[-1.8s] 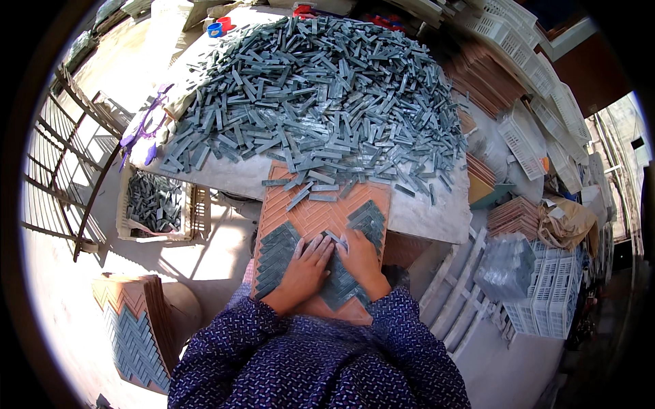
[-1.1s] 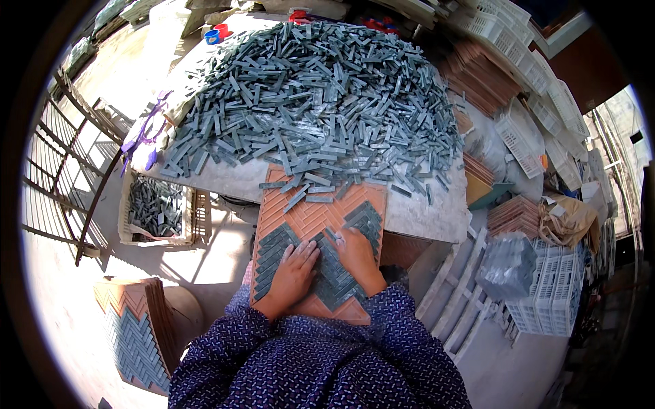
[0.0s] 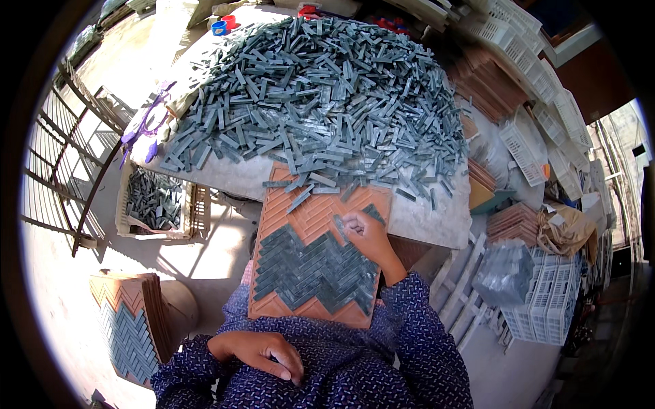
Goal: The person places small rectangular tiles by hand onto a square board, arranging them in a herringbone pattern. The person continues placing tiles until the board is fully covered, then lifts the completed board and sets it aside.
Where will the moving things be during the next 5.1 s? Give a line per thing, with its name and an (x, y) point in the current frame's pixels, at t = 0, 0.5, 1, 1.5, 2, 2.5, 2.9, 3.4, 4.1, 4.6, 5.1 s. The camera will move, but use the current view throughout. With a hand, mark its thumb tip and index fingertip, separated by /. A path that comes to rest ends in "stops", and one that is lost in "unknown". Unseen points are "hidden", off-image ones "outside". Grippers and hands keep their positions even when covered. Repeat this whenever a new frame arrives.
small gray-green rectangular tile: (348, 191) (348, 191) (348, 191) (357, 190) (337, 219) hidden hidden hidden hidden hidden hidden
small gray-green rectangular tile: (325, 190) (325, 190) (325, 190) (325, 190) (325, 190) (325, 190) (325, 190) (325, 190) (322, 192) (323, 208) (335, 217)
small gray-green rectangular tile: (297, 183) (297, 183) (297, 183) (297, 183) (297, 183) (297, 183) (297, 183) (297, 183) (297, 183) (293, 187) (272, 228)
left hand: (292, 373)/(305, 378) (288, 384)/(299, 391) (292, 369)/(311, 372) (312, 361)/(332, 355) (318, 359)/(337, 352) (321, 356)/(338, 349) (320, 351)/(336, 345) (322, 349)/(335, 343) (316, 266)/(316, 262) (293, 211)/(288, 197) (265, 237)/(266, 232)
right hand: (344, 228)/(343, 218) (343, 228)/(341, 220) (343, 223)/(340, 213) (350, 201)/(363, 191) (341, 220)/(341, 208) (337, 200)/(338, 189) (335, 190)/(337, 181) (344, 212)/(340, 201) (325, 199)/(327, 184) (331, 198)/(331, 189) (332, 226)/(335, 219)

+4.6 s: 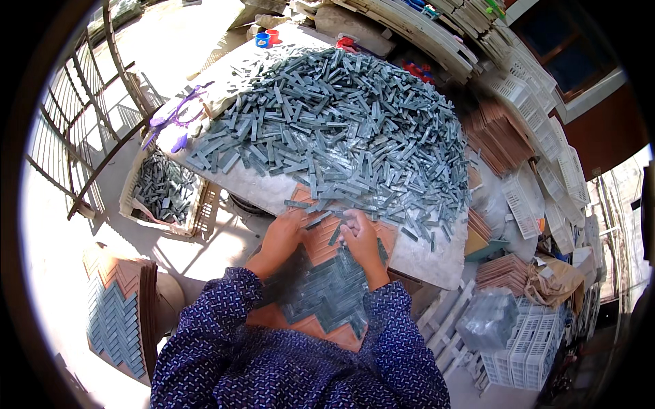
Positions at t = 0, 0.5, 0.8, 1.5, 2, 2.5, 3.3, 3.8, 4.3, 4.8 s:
small gray-green rectangular tile: (336, 234) (343, 244) (337, 257) hidden hidden hidden hidden hidden hidden hidden
small gray-green rectangular tile: (310, 210) (284, 244) (278, 252) hidden hidden hidden hidden hidden hidden hidden
small gray-green rectangular tile: (318, 219) (318, 219) (318, 219) (318, 219) (318, 219) (323, 233) hidden hidden hidden hidden
small gray-green rectangular tile: hidden hidden hidden (313, 206) (313, 206) (313, 206) (312, 205) (304, 225) (317, 232) hidden
left hand: (304, 232)/(303, 218) (274, 251)/(275, 246) (283, 255)/(283, 250) (317, 249)/(315, 246) (316, 240)/(316, 234) (310, 237)/(309, 233) (313, 224)/(311, 217) (306, 226)/(303, 222) (311, 235)/(310, 230) (320, 228)/(320, 225)
right hand: (341, 226)/(343, 218) (337, 252)/(340, 246) (330, 257)/(338, 250) (350, 285)/(355, 277) (353, 289)/(357, 281) (360, 295)/(364, 288) (358, 296)/(364, 289) (362, 299)/(367, 291) (358, 300)/(363, 293) (355, 301)/(360, 293)

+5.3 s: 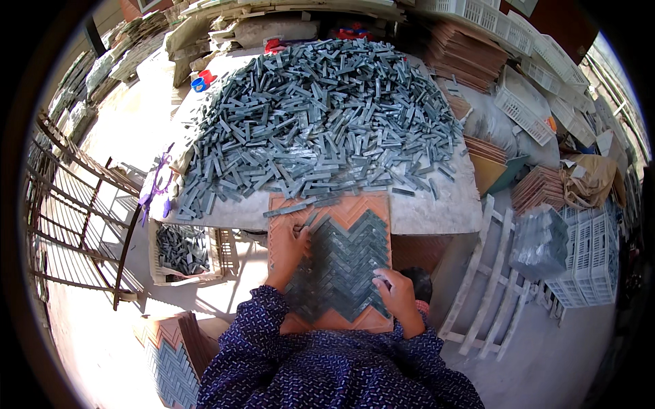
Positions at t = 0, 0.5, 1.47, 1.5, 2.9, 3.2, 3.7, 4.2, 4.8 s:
small gray-green rectangular tile: (276, 212) (276, 212) hidden hidden (276, 214) (280, 224) hidden hidden hidden
small gray-green rectangular tile: (310, 219) (302, 246) hidden hidden hidden hidden hidden hidden hidden
left hand: (310, 231)/(303, 228) (295, 247)/(295, 240) (291, 216)/(291, 207) (293, 215)/(292, 206) (277, 232)/(274, 223) (280, 233)/(275, 224) (281, 245)/(279, 246) (290, 201)/(284, 189) (269, 241)/(267, 238)
right hand: (375, 281)/(377, 272) (372, 282)/(374, 273) (362, 282)/(363, 273) (363, 283)/(363, 273) (360, 285)/(361, 276) (363, 285)/(364, 276) (360, 287)/(360, 278) (410, 300)/(410, 295) (410, 296)/(410, 296)

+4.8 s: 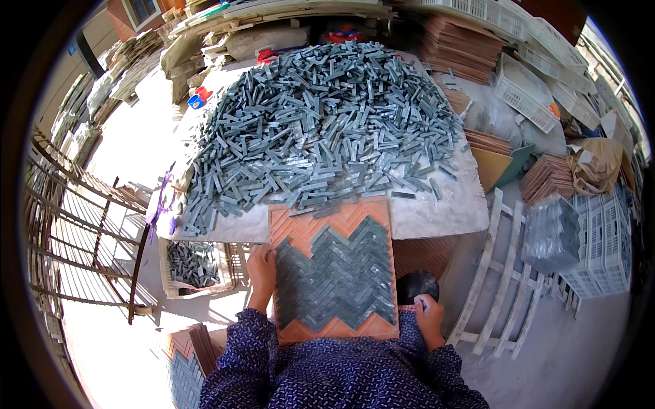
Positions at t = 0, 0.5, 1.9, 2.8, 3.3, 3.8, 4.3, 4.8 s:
small gray-green rectangular tile: (301, 212) (304, 211) (277, 229) hidden hidden hidden hidden hidden
small gray-green rectangular tile: hidden hidden hidden (288, 204) (284, 223) (297, 246) hidden hidden
left hand: (273, 251)/(272, 249) (297, 220)/(294, 210) (272, 233)/(271, 231) (290, 210)/(285, 203) (284, 242)/(287, 236) (291, 242)/(297, 239) (301, 249)/(307, 245) (318, 220)/(317, 209)

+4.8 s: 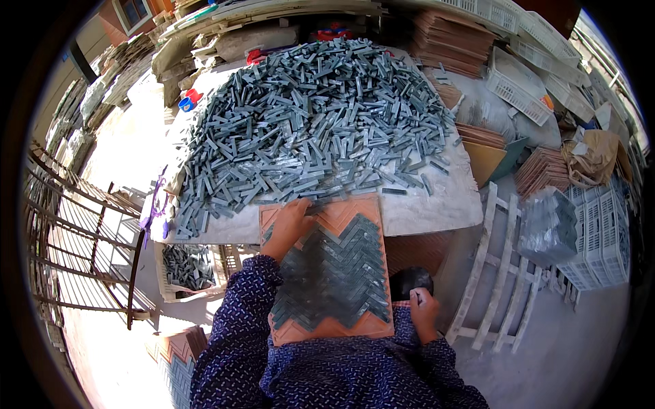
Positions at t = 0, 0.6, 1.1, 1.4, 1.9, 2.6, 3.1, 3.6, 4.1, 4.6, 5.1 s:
small gray-green rectangular tile: (313, 210) (286, 224) hidden hidden hidden hidden hidden hidden hidden hidden hidden
small gray-green rectangular tile: hidden hidden (305, 203) (295, 212) (288, 229) hidden hidden hidden hidden hidden hidden
small gray-green rectangular tile: hidden hidden hidden (317, 205) (317, 205) (310, 203) (306, 220) (310, 221) hidden hidden hidden
left hand: (309, 219)/(308, 208) (283, 239)/(291, 234) (300, 211)/(301, 202) (288, 219)/(291, 209) (284, 231)/(291, 225) (306, 209)/(302, 203) (304, 228)/(299, 221) (303, 228)/(300, 224) (307, 226)/(304, 222) (304, 213)/(303, 206) (326, 220)/(326, 213)

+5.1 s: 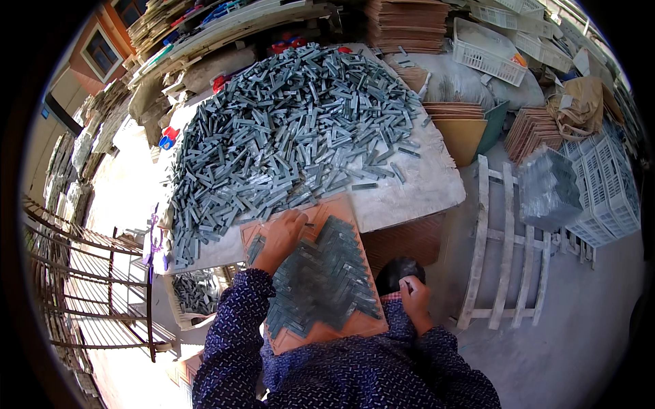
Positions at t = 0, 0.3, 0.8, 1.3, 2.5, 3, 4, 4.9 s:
small gray-green rectangular tile: hidden hidden hidden hidden (309, 203) (310, 208) (312, 220) (313, 225)
left hand: (304, 229)/(302, 222) (297, 232)/(301, 225) (292, 235)/(301, 230) (296, 237)/(303, 229) (312, 208)/(299, 199) (286, 188)/(283, 171) (307, 226)/(306, 220) (314, 229)/(316, 220)
right hand: (402, 282)/(403, 282) (402, 282)/(403, 282) (402, 282)/(403, 282) (402, 282)/(403, 283) (395, 279)/(397, 279) (387, 276)/(389, 278) (400, 281)/(401, 282) (401, 281)/(402, 282)

